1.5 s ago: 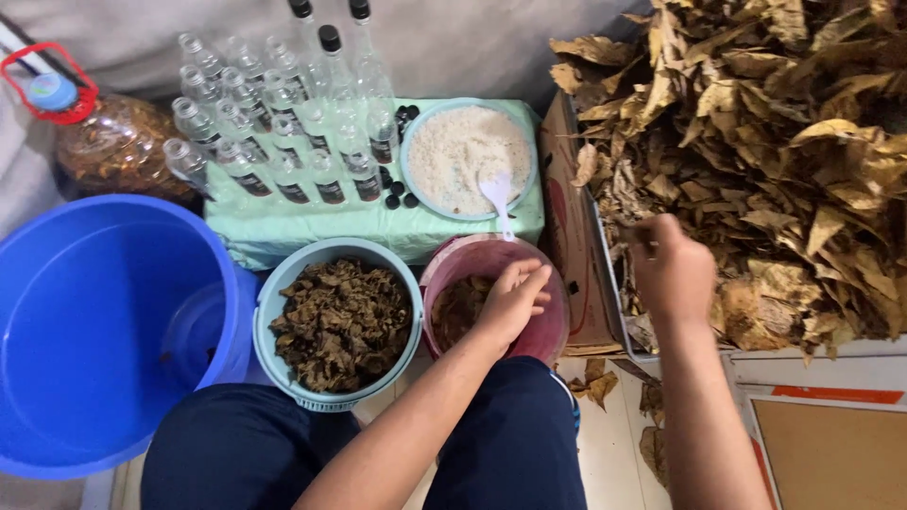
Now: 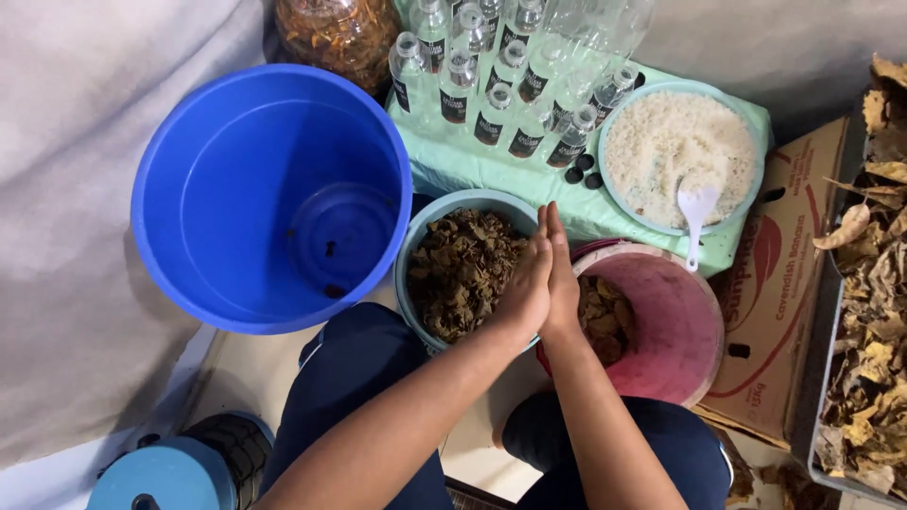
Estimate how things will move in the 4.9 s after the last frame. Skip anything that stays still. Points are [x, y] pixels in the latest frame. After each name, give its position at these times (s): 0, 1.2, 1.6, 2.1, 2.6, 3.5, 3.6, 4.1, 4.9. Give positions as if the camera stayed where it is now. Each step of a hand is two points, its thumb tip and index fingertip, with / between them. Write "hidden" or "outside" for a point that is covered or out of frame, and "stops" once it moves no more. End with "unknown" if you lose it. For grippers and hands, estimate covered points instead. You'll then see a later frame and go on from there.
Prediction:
left hand: [546, 233]/[547, 220] [483, 188]/[502, 190] [497, 195]/[507, 179] [533, 222]/[532, 202] [479, 185]/[494, 170] [513, 227]/[498, 226] [507, 227]/[496, 225] [586, 280]/[584, 274] [832, 373]/[835, 379]
right hand: [521, 245]/[513, 216] [520, 238]/[513, 199] [516, 254]/[522, 207] [532, 243]/[521, 210] [503, 257]/[477, 242] [489, 287]/[497, 245] [493, 293]/[501, 243] [728, 321]/[743, 294] outside

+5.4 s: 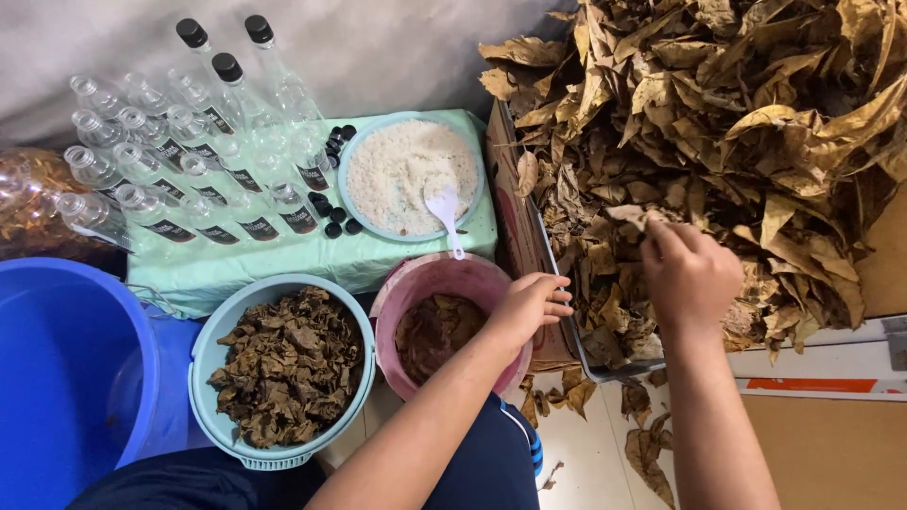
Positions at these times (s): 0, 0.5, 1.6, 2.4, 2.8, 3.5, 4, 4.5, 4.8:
second handful of dried brown leaves: [633, 218] [582, 258] [301, 261] [258, 316] hidden hidden [276, 329] [272, 320] hidden
left hand: [554, 280]/[567, 283] [549, 213]/[581, 245] [331, 266]/[353, 289] [234, 314]/[233, 277] [227, 304]/[228, 279] [253, 295]/[283, 290] [242, 311]/[280, 305] [254, 316]/[284, 316] [219, 316]/[262, 313]
right hand: [658, 226]/[654, 221] [592, 277]/[584, 270] [323, 280]/[321, 253] [271, 307]/[263, 294] [285, 304]/[271, 292] [286, 303]/[285, 308] [271, 294]/[260, 296] [271, 331]/[251, 286] [245, 331]/[233, 306]

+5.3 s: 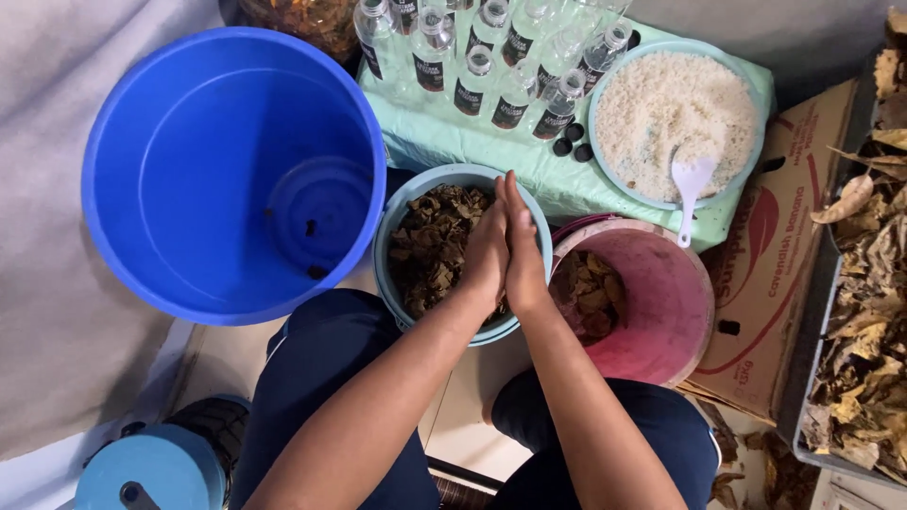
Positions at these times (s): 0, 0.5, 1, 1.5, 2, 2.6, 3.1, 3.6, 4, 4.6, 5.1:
third handful of dried brown leaves: hidden hidden hidden hidden outside [760, 355] [810, 371] [866, 388] [714, 315] [507, 272] hidden
left hand: [500, 206]/[522, 215] [492, 221]/[480, 223] [574, 282]/[574, 281] [747, 356]/[747, 364] [798, 381]/[802, 389] [760, 326]/[775, 353] [783, 314]/[769, 356] [848, 353]/[862, 354] [700, 280]/[708, 303] [513, 210]/[523, 210] [524, 229]/[539, 201]
right hand: [522, 211]/[513, 170] [504, 244]/[504, 254] [750, 346]/[767, 330] outside outside [787, 398]/[792, 381] outside [901, 398]/outside [724, 359]/[713, 335] [532, 209]/[517, 204] [522, 214]/[503, 197]

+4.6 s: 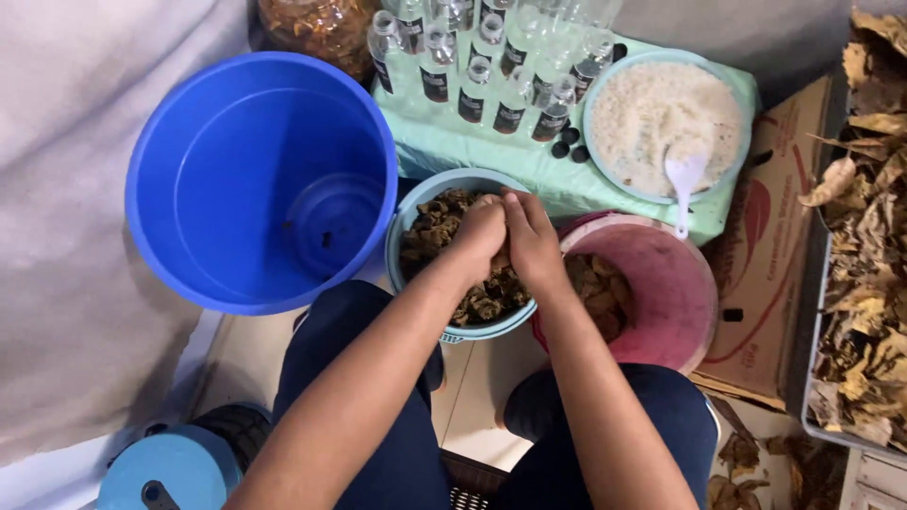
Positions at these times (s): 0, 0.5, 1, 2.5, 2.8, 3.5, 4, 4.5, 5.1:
left hand: [504, 202]/[515, 203] [514, 217]/[527, 191] [478, 164]/[475, 142] [486, 149]/[480, 121] [496, 164]/[488, 129] [519, 171]/[515, 142] [500, 219]/[497, 218] [474, 225]/[474, 227] [644, 303]/[634, 301]
right hand: [520, 197]/[507, 195] [511, 201]/[494, 189] [502, 187]/[479, 172] [531, 211]/[524, 167] [528, 209]/[511, 178] [493, 232]/[492, 210] [476, 241]/[475, 238] [489, 266]/[501, 223] [906, 409]/outside

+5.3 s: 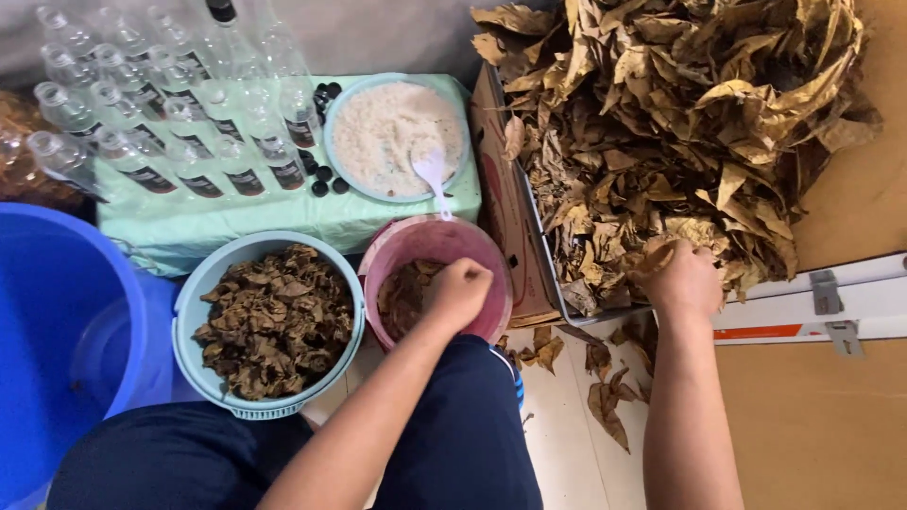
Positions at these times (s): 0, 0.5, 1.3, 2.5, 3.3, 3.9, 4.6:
fourth handful of dried brown leaves: [655, 259] [660, 238] [474, 230] hidden [289, 270] hidden hidden
left hand: [488, 278]/[488, 280] [549, 277]/[549, 283] [455, 201]/[466, 215] [270, 267]/[266, 253] [268, 255]/[302, 245] [258, 243]/[293, 232] [244, 247]/[290, 231]
right hand: [632, 274]/[670, 256] [652, 251]/[665, 225] [464, 251]/[470, 229] [251, 265]/[234, 243] [298, 256]/[301, 261] [273, 266]/[263, 238] [236, 275]/[208, 250]

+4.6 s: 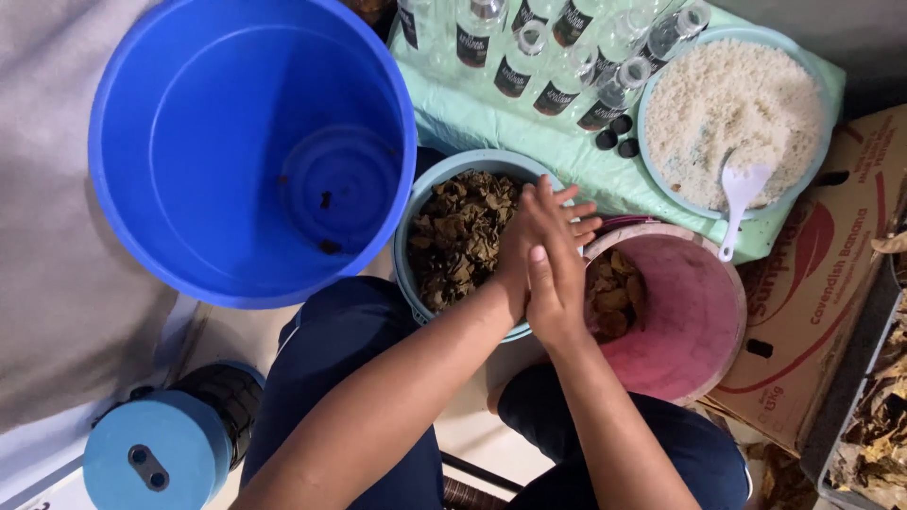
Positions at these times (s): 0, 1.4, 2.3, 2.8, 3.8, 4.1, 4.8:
left hand: [527, 185]/[573, 189] [516, 172]/[540, 167] [532, 179]/[563, 180] [490, 206]/[511, 243] [544, 257]/[535, 278] [654, 329]/[647, 327] outside
right hand: [546, 239]/[527, 188] [559, 227]/[529, 174] [558, 222]/[550, 175] [540, 228]/[538, 202] [824, 384]/[835, 357] outside outside

